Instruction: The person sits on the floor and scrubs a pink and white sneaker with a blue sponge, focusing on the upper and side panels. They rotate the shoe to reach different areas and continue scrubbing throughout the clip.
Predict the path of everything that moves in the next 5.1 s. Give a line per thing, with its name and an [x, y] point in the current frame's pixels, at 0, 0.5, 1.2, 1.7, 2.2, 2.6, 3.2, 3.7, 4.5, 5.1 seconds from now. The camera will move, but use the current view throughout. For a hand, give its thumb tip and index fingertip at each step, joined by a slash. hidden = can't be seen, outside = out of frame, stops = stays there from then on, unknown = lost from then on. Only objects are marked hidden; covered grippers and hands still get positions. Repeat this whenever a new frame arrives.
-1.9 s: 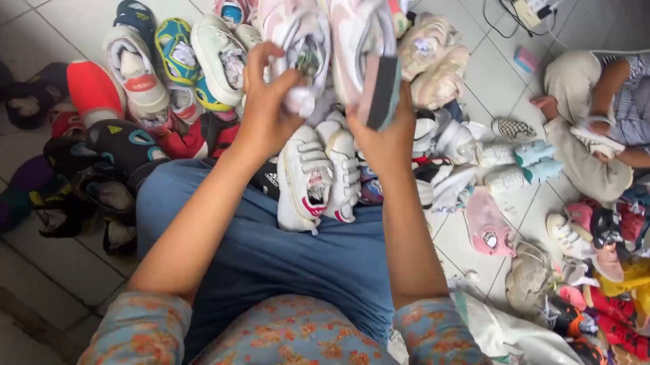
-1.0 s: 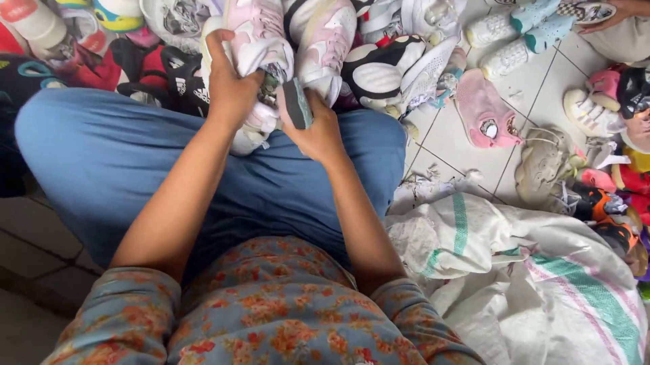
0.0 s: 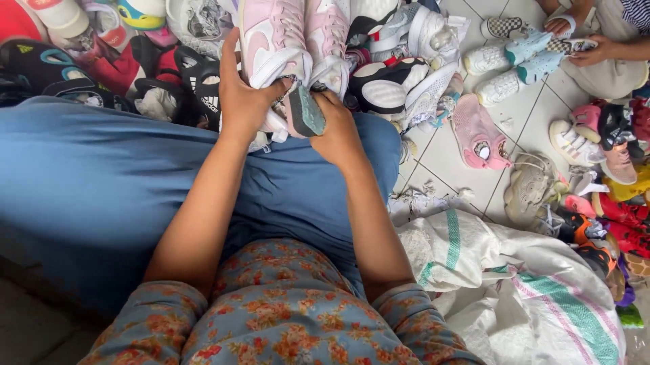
pink and white sneaker: [274, 46] [271, 31] [233, 38] [231, 44] [232, 44] [238, 48] [216, 58] [240, 44] [276, 62] [273, 27]
pink and white sneaker: [327, 46] [340, 47] stops
blue layered sponge: [304, 111] [379, 50] [272, 4] [276, 17] [266, 21] [270, 39] [251, 40] [310, 1] [321, 57] [325, 31]
left hand: [288, 81]/[236, 30] [273, 65]/outside [225, 73]/outside [220, 86]/[206, 23] [223, 84]/[205, 27] [229, 87]/[209, 32] [218, 87]/[220, 11] [217, 85]/[212, 15] [260, 103]/[252, 37] [249, 72]/outside
right hand: [312, 128]/[305, 96] [352, 52]/[399, 1] [270, 40]/outside [277, 46]/[276, 3] [261, 53]/[271, 5] [273, 65]/[271, 22] [253, 73]/[240, 21] [305, 32]/outside [321, 84]/[333, 43] [318, 63]/[338, 18]

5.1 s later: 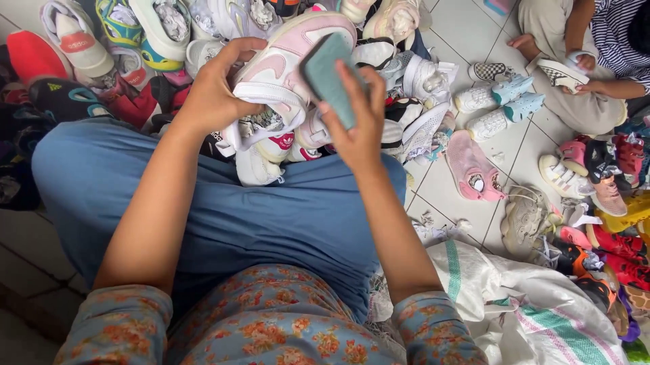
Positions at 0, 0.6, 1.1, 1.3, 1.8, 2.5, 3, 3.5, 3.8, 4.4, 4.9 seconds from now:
pink and white sneaker: [284, 73] [271, 79] [250, 77] [257, 74] [275, 82] [263, 98] [261, 78] [272, 79] [271, 81] [269, 89] [248, 111]
blue layered sponge: [331, 77] [329, 59] [291, 75] [310, 65] [322, 75] [307, 52] [289, 83] [314, 77] [316, 77] [331, 56] [274, 76]
left hand: [261, 110]/[265, 48] [249, 105]/[263, 39] [232, 105]/[235, 53] [235, 106]/[234, 55] [252, 108]/[249, 68] [238, 118]/[247, 71] [241, 109]/[241, 63] [249, 109]/[249, 73] [245, 108]/[246, 70] [242, 117]/[243, 72] [241, 122]/[246, 76]
right hand: [323, 103]/[342, 67] [323, 81]/[335, 45] [289, 101]/[295, 66] [300, 86]/[318, 54] [312, 93]/[331, 64] [307, 74]/[302, 37] [284, 107]/[296, 74] [300, 94]/[324, 65] [304, 96]/[326, 68] [322, 79]/[332, 42] [279, 102]/[262, 64]

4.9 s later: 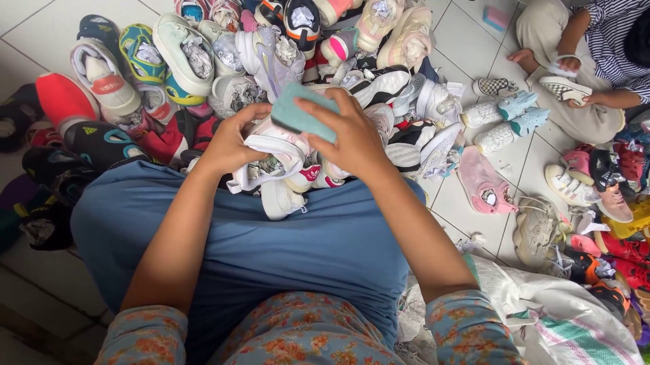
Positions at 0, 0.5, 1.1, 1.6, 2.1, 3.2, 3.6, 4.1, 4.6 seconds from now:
pink and white sneaker: [276, 142] [289, 113] [290, 122] [275, 130] [290, 108] [288, 125] [285, 131] [288, 118] [297, 110]
blue layered sponge: [307, 113] [343, 101] [349, 94] [303, 105] [345, 105] [333, 110] [321, 83] [322, 118] [353, 114]
left hand: [269, 153]/[274, 110] [267, 140]/[263, 97] [268, 148]/[272, 106] [270, 144]/[262, 100] [266, 140]/[261, 99] [269, 150]/[270, 107] [276, 153]/[266, 103] [269, 147]/[265, 106] [273, 140]/[268, 105]
right hand: [310, 136]/[296, 102] [336, 124]/[351, 91] [342, 117]/[349, 83] [303, 131]/[301, 94] [333, 121]/[355, 94] [332, 136]/[331, 101] [321, 107]/[317, 68] [315, 140]/[328, 111] [341, 129]/[363, 103]

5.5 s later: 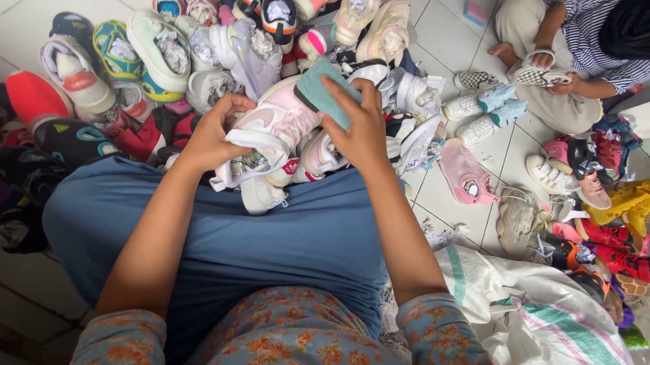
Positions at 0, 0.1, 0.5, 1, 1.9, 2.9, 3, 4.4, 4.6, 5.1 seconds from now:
pink and white sneaker: [276, 124] [269, 130] [261, 127] [268, 123] [289, 109] [223, 111] [229, 109] [228, 88] [233, 91] [238, 130]
blue layered sponge: [329, 91] [318, 98] [310, 119] [342, 120] [333, 134] [252, 82] [267, 74] [270, 100] [290, 81] [240, 108]
left hand: [251, 148]/[252, 107] [249, 149]/[249, 108] [242, 151]/[237, 108] [244, 153]/[231, 110] [276, 148]/[262, 119] [229, 128]/[204, 78] [229, 132]/[205, 85] [215, 125]/[199, 95] [217, 131]/[200, 96] [243, 141]/[210, 100]
right hand: [323, 115]/[323, 82] [314, 124]/[315, 84] [304, 146]/[310, 109] [328, 139]/[349, 111] [321, 153]/[346, 123] [256, 112]/[241, 69] [271, 100]/[260, 58] [264, 118]/[279, 86] [282, 97]/[293, 65] [250, 131]/[224, 98]

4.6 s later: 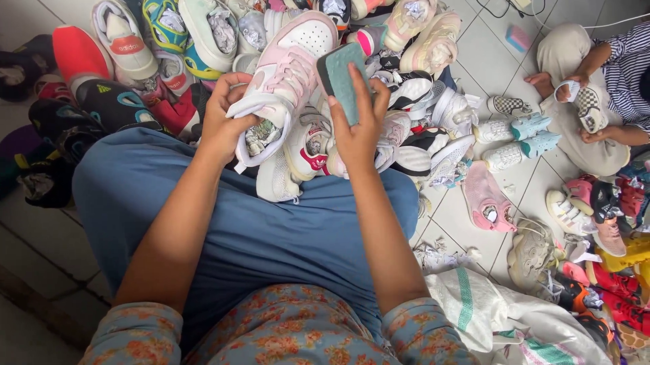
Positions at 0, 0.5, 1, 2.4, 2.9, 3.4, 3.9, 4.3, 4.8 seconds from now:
pink and white sneaker: [282, 83] [283, 123] [290, 102] [287, 100] [289, 127] [291, 113] [290, 100] [285, 93] [274, 83]
blue layered sponge: [345, 83] [291, 102] [352, 72] [336, 89] [302, 88] [348, 86] [330, 114] [333, 113] [304, 125]
left hand: [260, 121]/[250, 82] [286, 135]/[261, 89] [273, 132]/[262, 95] [266, 130]/[260, 96] [286, 142]/[267, 102] [276, 138]/[264, 99] [266, 129]/[258, 92] [258, 121]/[254, 94] [250, 112]/[247, 89]
right hand: [334, 97]/[352, 68] [296, 126]/[279, 90] [343, 93]/[353, 60] [325, 112]/[342, 79] [309, 112]/[290, 76] [338, 108]/[347, 73] [321, 132]/[340, 102] [318, 125]/[345, 101] [291, 145]/[311, 116]

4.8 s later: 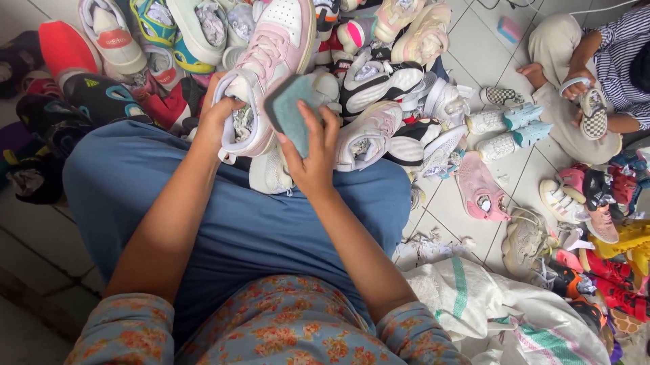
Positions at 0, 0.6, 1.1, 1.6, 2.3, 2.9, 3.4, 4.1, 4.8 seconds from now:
pink and white sneaker: [264, 73] [281, 92] [272, 121] [279, 109] [280, 90] [272, 75] [261, 71] [276, 87] [279, 108]
blue layered sponge: [294, 114] [341, 72] [280, 86] [328, 73] [328, 94] [314, 100] [292, 117] [341, 65] [314, 56]
left hand: [240, 103]/[237, 80] [253, 120]/[250, 87] [275, 130]/[250, 85] [267, 127]/[256, 92] [256, 120]/[247, 85] [247, 109]/[239, 82] [243, 102]/[234, 78] [254, 118]/[247, 84] [264, 128]/[251, 89]
right hand: [281, 134]/[300, 104] [333, 95]/[345, 61] [290, 112]/[266, 77] [323, 97]/[328, 58] [319, 114]/[337, 82] [303, 114]/[328, 87] [282, 134]/[302, 104] [332, 88]/[342, 54] [315, 81]/[305, 43]

